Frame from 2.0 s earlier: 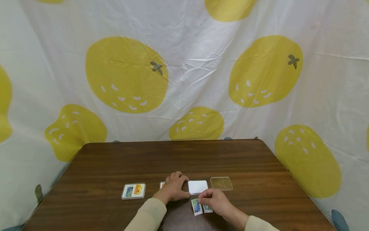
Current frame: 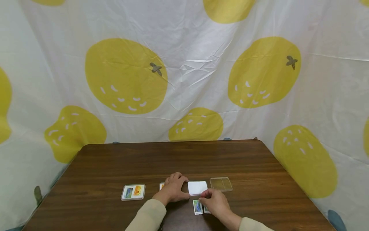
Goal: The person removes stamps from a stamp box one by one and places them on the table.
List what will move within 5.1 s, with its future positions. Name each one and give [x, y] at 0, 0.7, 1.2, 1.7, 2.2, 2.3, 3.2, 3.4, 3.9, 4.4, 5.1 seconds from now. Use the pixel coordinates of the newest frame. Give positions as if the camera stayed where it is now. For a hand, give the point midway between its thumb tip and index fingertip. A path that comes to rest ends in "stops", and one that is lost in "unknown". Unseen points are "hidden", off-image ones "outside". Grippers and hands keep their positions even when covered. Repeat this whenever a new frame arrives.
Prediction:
clear plastic lid: [221, 184] [221, 184] [221, 184] [221, 184] [221, 184] [220, 184] [199, 186] stops
left hand: [191, 185] [191, 185] [191, 185] [191, 185] [191, 182] [191, 181] [198, 180] [197, 181] [194, 183] stops
right hand: [202, 193] [209, 181] [222, 176] [223, 180] [223, 181] [222, 181] [208, 182] [206, 181] [204, 182] stops

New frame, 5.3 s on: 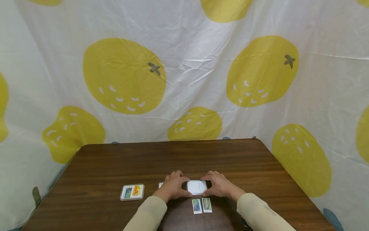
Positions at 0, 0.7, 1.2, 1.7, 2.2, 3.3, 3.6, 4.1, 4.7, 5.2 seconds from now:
left hand: [193, 184] [192, 183] [193, 183] [190, 179] [178, 177] [166, 181] [165, 183] stops
right hand: [202, 183] [202, 183] [202, 183] [203, 182] [200, 179] [183, 178] [179, 181] [178, 182] [177, 184] [176, 185]

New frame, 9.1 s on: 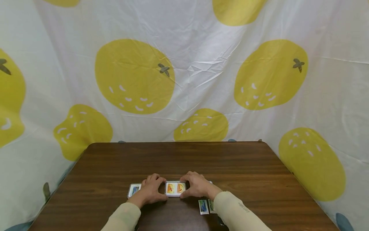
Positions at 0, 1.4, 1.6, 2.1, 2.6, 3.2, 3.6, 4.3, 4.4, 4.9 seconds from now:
clear plastic lid: [175, 189] [184, 173] stops
right hand: [182, 185] [190, 171] [190, 171] [189, 170] [188, 170] [188, 169] [188, 171] [189, 177] [189, 178] [187, 181]

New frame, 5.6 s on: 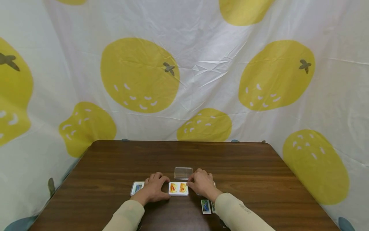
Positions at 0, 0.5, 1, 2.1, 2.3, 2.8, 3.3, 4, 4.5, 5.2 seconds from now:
orange-yellow stamp: [183, 188] [183, 188] [184, 186] [183, 186] [183, 184] [184, 183] [187, 194] [186, 206] [187, 208] [189, 208]
right hand: [190, 180] [189, 182] [191, 180] [188, 179] [188, 178] [188, 177] [192, 186] [190, 197] [191, 199] [194, 199]

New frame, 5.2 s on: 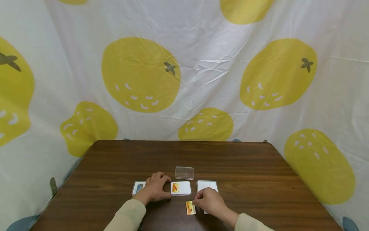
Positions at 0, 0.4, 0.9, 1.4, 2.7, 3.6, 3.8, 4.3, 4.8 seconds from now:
right hand: [195, 199] [196, 198] [194, 189] [190, 182] [188, 186] stops

